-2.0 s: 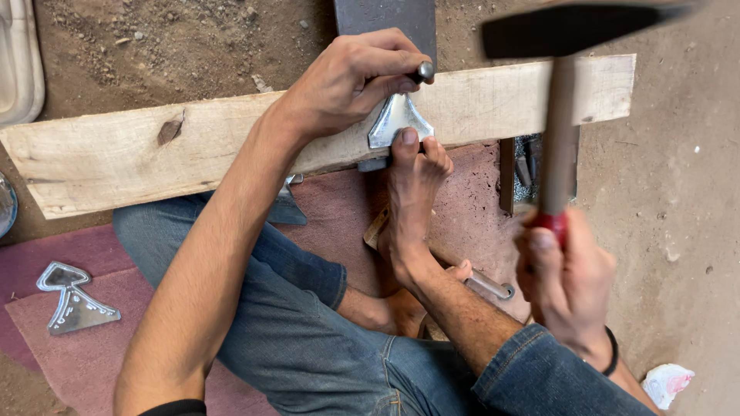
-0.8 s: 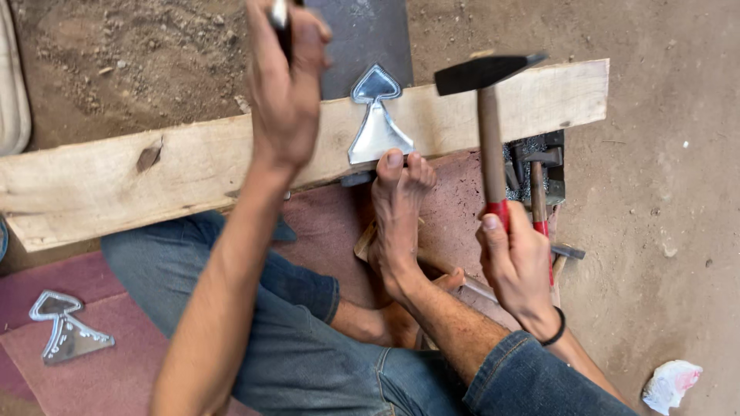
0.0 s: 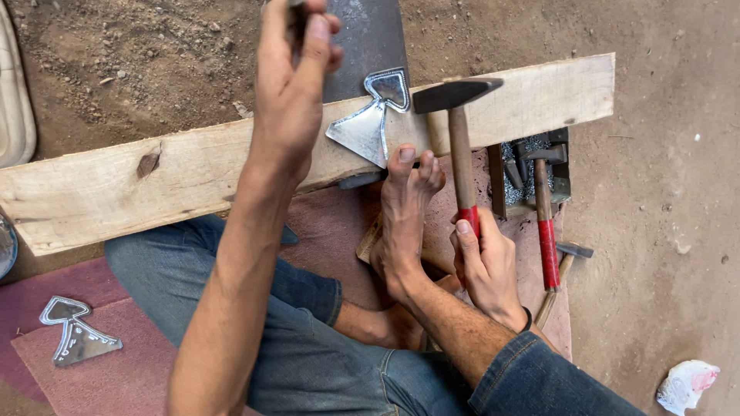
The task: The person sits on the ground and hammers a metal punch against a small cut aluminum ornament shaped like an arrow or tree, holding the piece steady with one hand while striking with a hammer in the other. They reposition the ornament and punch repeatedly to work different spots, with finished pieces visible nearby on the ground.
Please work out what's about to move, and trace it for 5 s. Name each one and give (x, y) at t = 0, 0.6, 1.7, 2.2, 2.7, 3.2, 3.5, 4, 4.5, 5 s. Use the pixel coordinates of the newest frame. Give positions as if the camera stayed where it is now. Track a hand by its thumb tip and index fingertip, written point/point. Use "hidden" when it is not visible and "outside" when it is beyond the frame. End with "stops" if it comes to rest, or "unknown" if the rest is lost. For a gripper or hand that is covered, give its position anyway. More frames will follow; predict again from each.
hammer with red-banded wooden handle and large steel head: (461, 168) (476, 172) (499, 168) (648, 205) (582, 146) (526, 146) (618, 192) (573, 147) (586, 155) (559, 154)
steel punch: (296, 21) (410, 51) (401, 81) (408, 79) (411, 80) (413, 80) (413, 80) (414, 79) (412, 82) (391, 73)
left hand: (338, 33)/(336, 24) (419, 65)/(434, 46) (390, 93)/(407, 73) (393, 91)/(408, 76) (393, 90)/(411, 80) (393, 86)/(402, 85) (390, 87)/(400, 90) (396, 91)/(401, 87) (390, 92)/(399, 90) (374, 78)/(381, 78)
right hand: (461, 222)/(457, 224) (472, 226)/(464, 235) (496, 229)/(490, 235) (588, 251)/(563, 233) (535, 225)/(520, 225) (514, 217)/(515, 225) (582, 242)/(567, 235) (544, 222)/(529, 224) (540, 224)/(532, 227) (541, 233)/(526, 240)

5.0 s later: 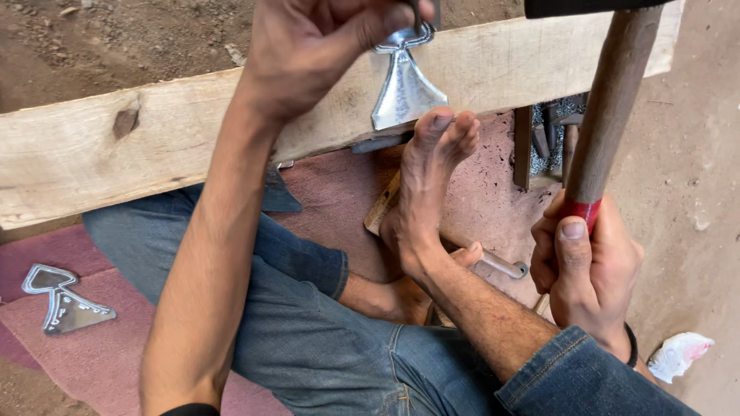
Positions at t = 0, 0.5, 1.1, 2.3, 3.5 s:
hammer with red-banded wooden handle and large steel head: (606, 121) (578, 126) (545, 135) (477, 148) (498, 139)
steel punch: (415, 14) (424, 37) hidden (399, 5) (429, 28)
left hand: (394, 20)/(403, 20) (412, 58)/(435, 37) outside/(357, 19) (415, 40)/outside (421, 43)/(439, 17)
right hand: (574, 212)/(552, 218) (557, 214)/(540, 219) (536, 220)/(519, 231) (461, 200)/(476, 181) (483, 182)/(480, 176)

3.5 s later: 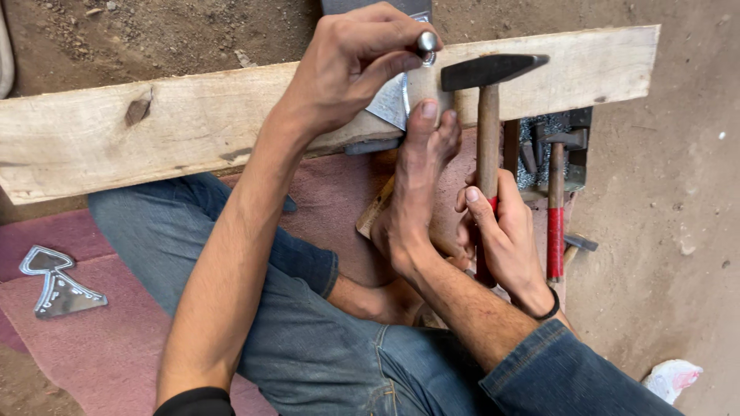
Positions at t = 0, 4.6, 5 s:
hammer with red-banded wooden handle and large steel head: (488, 153) (591, 100) (517, 127)
right hand: (472, 192)/(470, 187) (556, 150)/(547, 155) (508, 159)/(510, 175)

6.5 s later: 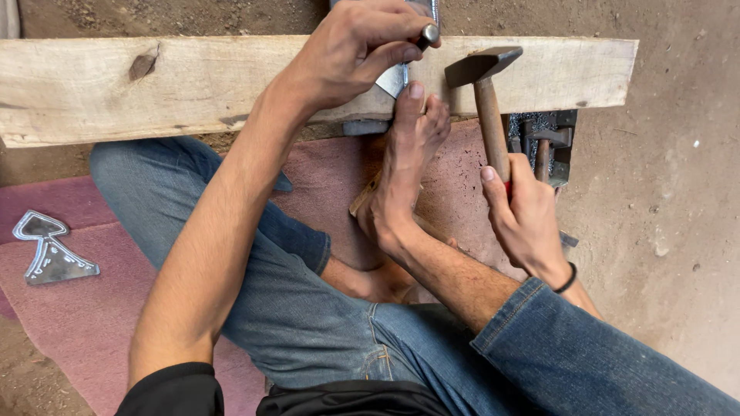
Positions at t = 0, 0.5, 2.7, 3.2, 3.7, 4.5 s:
hammer with red-banded wooden handle and large steel head: (491, 129) (658, 102) (524, 103) (603, 102) (472, 194) (462, 184)
steel punch: (425, 37) (434, 37) hidden hidden hidden outside
arrow-shaped aluminum ornament: (394, 76) (394, 76) (394, 76) (394, 76) (394, 76) (387, 61)
right hand: (487, 169)/(493, 174) (574, 157)/(548, 159) (553, 146)/(541, 158) (566, 144)/(546, 159) (446, 109)/(446, 105) (391, 103)/(402, 60)

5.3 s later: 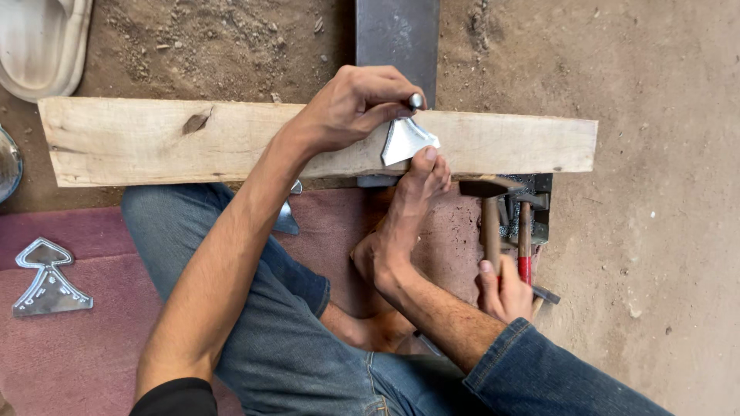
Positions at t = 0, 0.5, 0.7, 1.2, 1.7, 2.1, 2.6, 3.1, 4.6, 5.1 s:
hammer with red-banded wooden handle and large steel head: (490, 231) (547, 154) (586, 146) (520, 132) (499, 142) (559, 126) (512, 136) (510, 146) (512, 151) (511, 192)
steel punch: (414, 104) (422, 96) (423, 96) (430, 94) (428, 94) (437, 93) (434, 99) (435, 102) (433, 109) (374, 44)
left hand: (408, 110)/(423, 96) (413, 105)/(428, 90) (414, 104)/(429, 90) (421, 103)/(435, 89) (427, 103)/(433, 95) (425, 107)/(432, 100) (426, 108)/(440, 95) (425, 112)/(438, 97) (422, 123)/(437, 105) (395, 52)/(397, 42)
right hand: (485, 260)/(484, 266) (534, 215)/(515, 224) (535, 194)/(517, 198) (519, 181)/(509, 199) (517, 183)/(514, 198) (532, 181)/(524, 202) (514, 186)/(513, 209) (524, 189)/(514, 205) (516, 195)/(509, 216) (504, 218)/(503, 229)

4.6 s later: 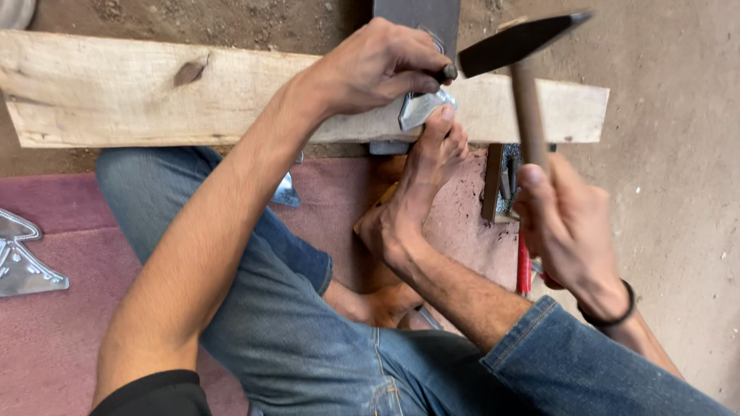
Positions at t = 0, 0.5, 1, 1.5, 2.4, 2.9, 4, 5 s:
hammer with red-banded wooden handle and large steel head: (528, 121) (514, 165) (473, 176) (470, 177) (473, 175) (475, 178) (500, 158) (628, 161)
steel punch: (444, 74) outside (394, 31) (382, 23) (382, 35) hidden (434, 80) (442, 75)
arrow-shaped aluminum ornament: (423, 104) (423, 104) (413, 93) (413, 100) (406, 100) (422, 93) stops
left hand: (431, 89)/(449, 69) (411, 4)/outside (410, 76)/(393, 38) (415, 65)/(384, 45) (399, 77)/(376, 51) outside (423, 91)/(441, 73) (424, 86)/(444, 71)
right hand: (532, 167)/(520, 190) (508, 192)/(504, 203) (462, 203)/(467, 208) (461, 204)/(464, 208) (462, 202)/(468, 204) (464, 203)/(469, 211) (497, 207)/(495, 216) (595, 196)/(559, 198)

